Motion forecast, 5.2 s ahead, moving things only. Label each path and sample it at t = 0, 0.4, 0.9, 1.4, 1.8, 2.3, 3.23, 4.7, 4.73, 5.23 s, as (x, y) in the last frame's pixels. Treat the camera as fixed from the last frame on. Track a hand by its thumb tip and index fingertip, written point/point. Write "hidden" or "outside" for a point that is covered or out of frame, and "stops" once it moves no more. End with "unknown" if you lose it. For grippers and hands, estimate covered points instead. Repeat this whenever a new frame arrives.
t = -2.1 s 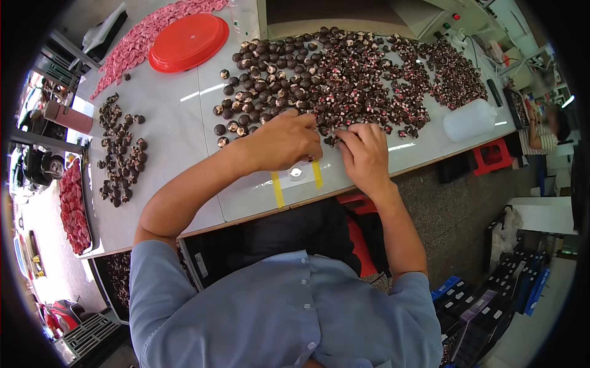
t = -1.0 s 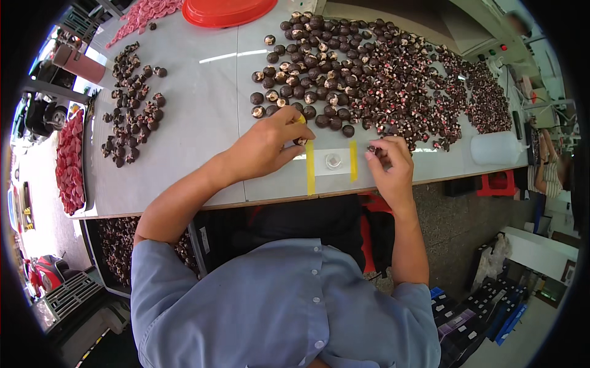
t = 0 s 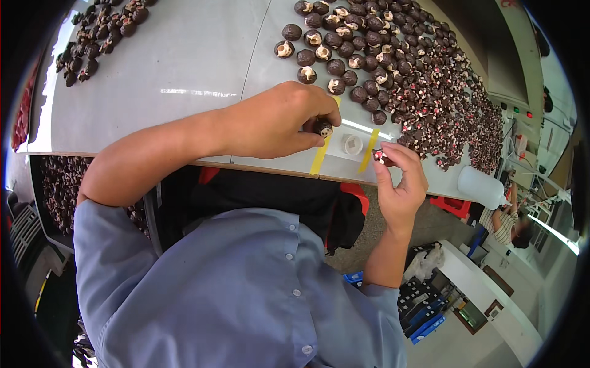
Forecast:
round brown doll head: (322, 127) (321, 131) (322, 131) (333, 139) (334, 143) (332, 151) (188, 39) stops
small brown and red doll body: (382, 157) (360, 150) (357, 148) (365, 155) (352, 150) (347, 153) (185, 29) stops
round brown doll head: (307, 75) (307, 75) (307, 75) (307, 75) (307, 75) (307, 75) (307, 75) (322, 124) stops
small brown and red doll body: hidden hidden hidden hidden hidden hidden (396, 147) (386, 157) (385, 158) (364, 152)
left hand: (316, 139)/(334, 122) (319, 144)/(336, 125) (320, 147)/(334, 127) (330, 155)/(332, 132) (326, 158)/(333, 137) (327, 171)/(339, 141) (221, 40)/(195, 6) (319, 138)/(330, 121) stops
right hand: (378, 159)/(387, 143) (369, 157)/(372, 143) (368, 157)/(368, 142) (354, 162)/(371, 150) (342, 157)/(358, 145) (335, 160)/(351, 142) (390, 149)/(397, 147) (379, 162)/(388, 146) (378, 162)/(387, 146) (367, 158)/(369, 142)

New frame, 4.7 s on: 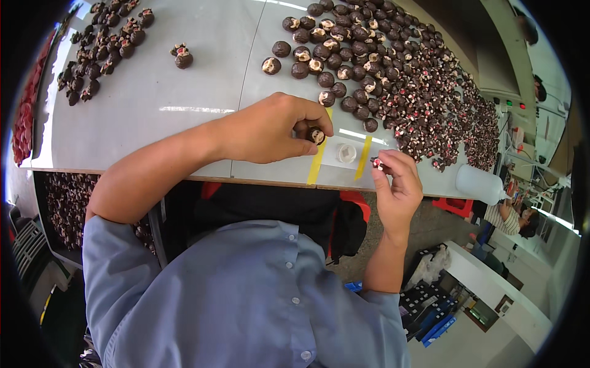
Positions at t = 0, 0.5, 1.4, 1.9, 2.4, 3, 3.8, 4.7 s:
round brown doll head: (316, 135) (317, 139) (325, 146) (325, 151) (323, 157) (199, 63) stops
small brown and red doll body: (379, 164) (357, 160) (355, 165) (340, 157) (338, 154) (197, 52) stops
round brown doll head: (271, 65) (271, 65) (271, 65) (271, 65) (271, 65) (271, 65) (314, 126) (315, 136)
small brown and red doll body: hidden hidden hidden hidden hidden (395, 135) (386, 156) (354, 160)
left hand: (314, 150)/(324, 133) (315, 149)/(324, 133) (323, 162)/(331, 141) (320, 167)/(327, 142) (322, 179)/(333, 149) (209, 71)/(187, 44) (307, 135)/(321, 122) (314, 150)/(324, 134)
right hand: (374, 169)/(381, 153) (362, 166)/(363, 150) (350, 172)/(361, 156) (337, 164)/(346, 148) (328, 163)/(359, 133) (393, 135)/(400, 128) (379, 160)/(387, 147) (361, 165)/(361, 150)

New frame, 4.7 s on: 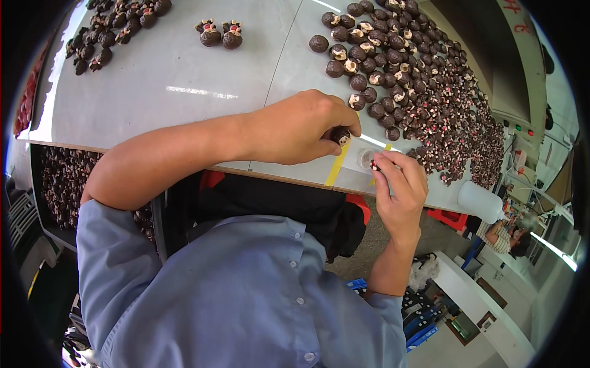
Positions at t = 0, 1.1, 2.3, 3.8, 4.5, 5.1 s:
round brown doll head: (340, 136) (347, 154) (243, 44) stops
small brown and red doll body: (375, 166) (364, 164) (246, 33) stops
round brown doll head: (335, 68) (335, 68) (335, 68) (338, 132) stops
small brown and red doll body: hidden hidden (411, 145) (399, 167) (397, 163) (403, 164)
left hand: (336, 150)/(348, 135) (341, 169)/(350, 147) (266, 59)/(256, 15) (339, 151)/(339, 122) (341, 151)/(342, 126) (341, 152)/(344, 129)
right hand: (377, 170)/(380, 156) (357, 168)/(368, 156) (406, 147)/(410, 154) (389, 167)/(396, 156) (391, 163)/(406, 158) (392, 166)/(401, 159)

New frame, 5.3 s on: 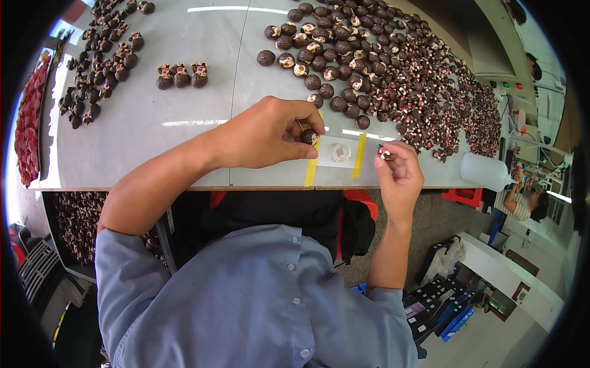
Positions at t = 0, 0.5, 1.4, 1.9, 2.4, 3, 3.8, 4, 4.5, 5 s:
round brown doll head: (310, 137) (306, 142) (314, 146) (317, 156) (315, 155) (288, 136) (208, 76) stops
small brown and red doll body: (384, 154) (355, 159) (351, 159) (335, 159) (328, 161) (287, 125) (207, 66) stops
round brown doll head: (315, 100) (315, 100) (315, 100) (315, 100) (315, 100) (315, 100) (311, 100) (308, 106) (303, 123) (306, 134)
small brown and red doll body: hidden hidden hidden hidden hidden hidden (381, 145) (388, 149) (376, 156) (354, 157)
left hand: (312, 155)/(314, 132) (307, 158)/(316, 137) (313, 164)/(320, 139) (316, 173)/(322, 150) (313, 173)/(320, 148) (285, 142)/(272, 120) (317, 109)/(298, 90) (307, 114)/(301, 97) (306, 141)/(311, 118) (306, 149)/(315, 128)
right hand: (379, 157)/(385, 144) (361, 166)/(361, 151) (358, 165)/(359, 150) (335, 166)/(344, 152) (330, 168)/(337, 154) (396, 155)/(402, 153) (372, 146)/(387, 147) (377, 147)/(388, 145) (373, 162)/(379, 147) (355, 163)/(357, 146)

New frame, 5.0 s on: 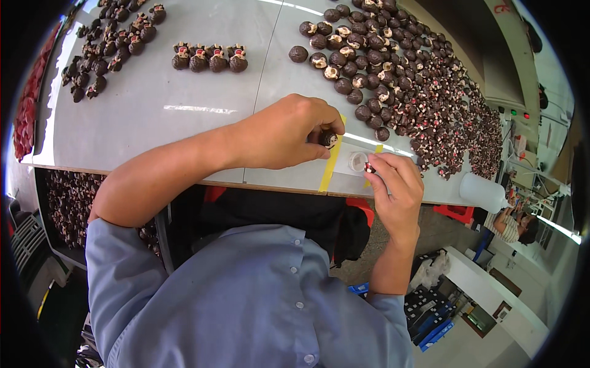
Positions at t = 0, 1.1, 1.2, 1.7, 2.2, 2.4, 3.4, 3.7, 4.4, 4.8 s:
round brown doll head: (328, 139) (336, 159) (336, 159) (336, 162) (320, 155) (308, 102) (250, 52) stops
small brown and red doll body: (370, 167) (362, 170) (358, 167) (351, 168) (326, 144) (308, 91) (248, 42) stops
round brown doll head: (362, 112) (362, 112) (362, 112) (362, 112) (362, 112) (362, 112) (349, 128) (335, 126) (327, 134) (331, 144)
small brown and red doll body: hidden hidden hidden hidden (417, 170) (417, 170) (395, 164) (389, 166) (368, 167) (366, 168)
left hand: (325, 153)/(337, 134) (329, 178)/(334, 152) (328, 177)/(334, 152) (327, 179)/(334, 152) (310, 161)/(310, 138) (294, 111)/(284, 90) (335, 135)/(347, 121) (326, 120)/(340, 118) (334, 155)/(336, 131) (326, 161)/(336, 141)
right hand: (369, 173)/(374, 157) (352, 176)/(366, 163) (348, 174)/(362, 161) (340, 175)/(351, 161) (373, 168)/(386, 162) (412, 172)/(419, 172) (381, 162)/(394, 156) (381, 170)/(392, 155) (370, 173)/(373, 160) (369, 172)/(371, 159)

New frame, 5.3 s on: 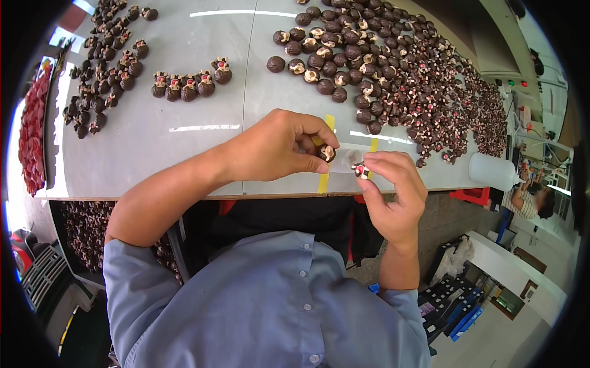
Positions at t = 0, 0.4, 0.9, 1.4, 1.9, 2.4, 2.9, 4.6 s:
round brown doll head: (326, 153) (327, 158) (325, 159) (303, 157) (221, 77) stops
small brown and red doll body: (361, 170) (344, 163) (339, 164) (305, 147) (218, 68) stops
round brown doll head: (339, 95) (339, 95) (339, 95) (339, 95) (339, 95) (327, 110) (313, 126) (328, 151)
small brown and red doll body: hidden hidden hidden hidden (420, 171) (399, 158) (393, 155) (369, 165)
left hand: (327, 171)/(331, 149) (322, 172)/(335, 152) (321, 177)/(335, 150) (305, 163)/(299, 139) (232, 79)/(208, 66) (329, 107)/(340, 89) (327, 107)/(319, 128) (327, 165)/(333, 141)
right hand: (360, 176)/(368, 162) (344, 170)/(351, 154) (340, 171)/(346, 157) (380, 164)/(391, 158) (413, 159)/(422, 163) (392, 157)/(403, 156) (385, 157)/(396, 150) (372, 170)/(371, 155)

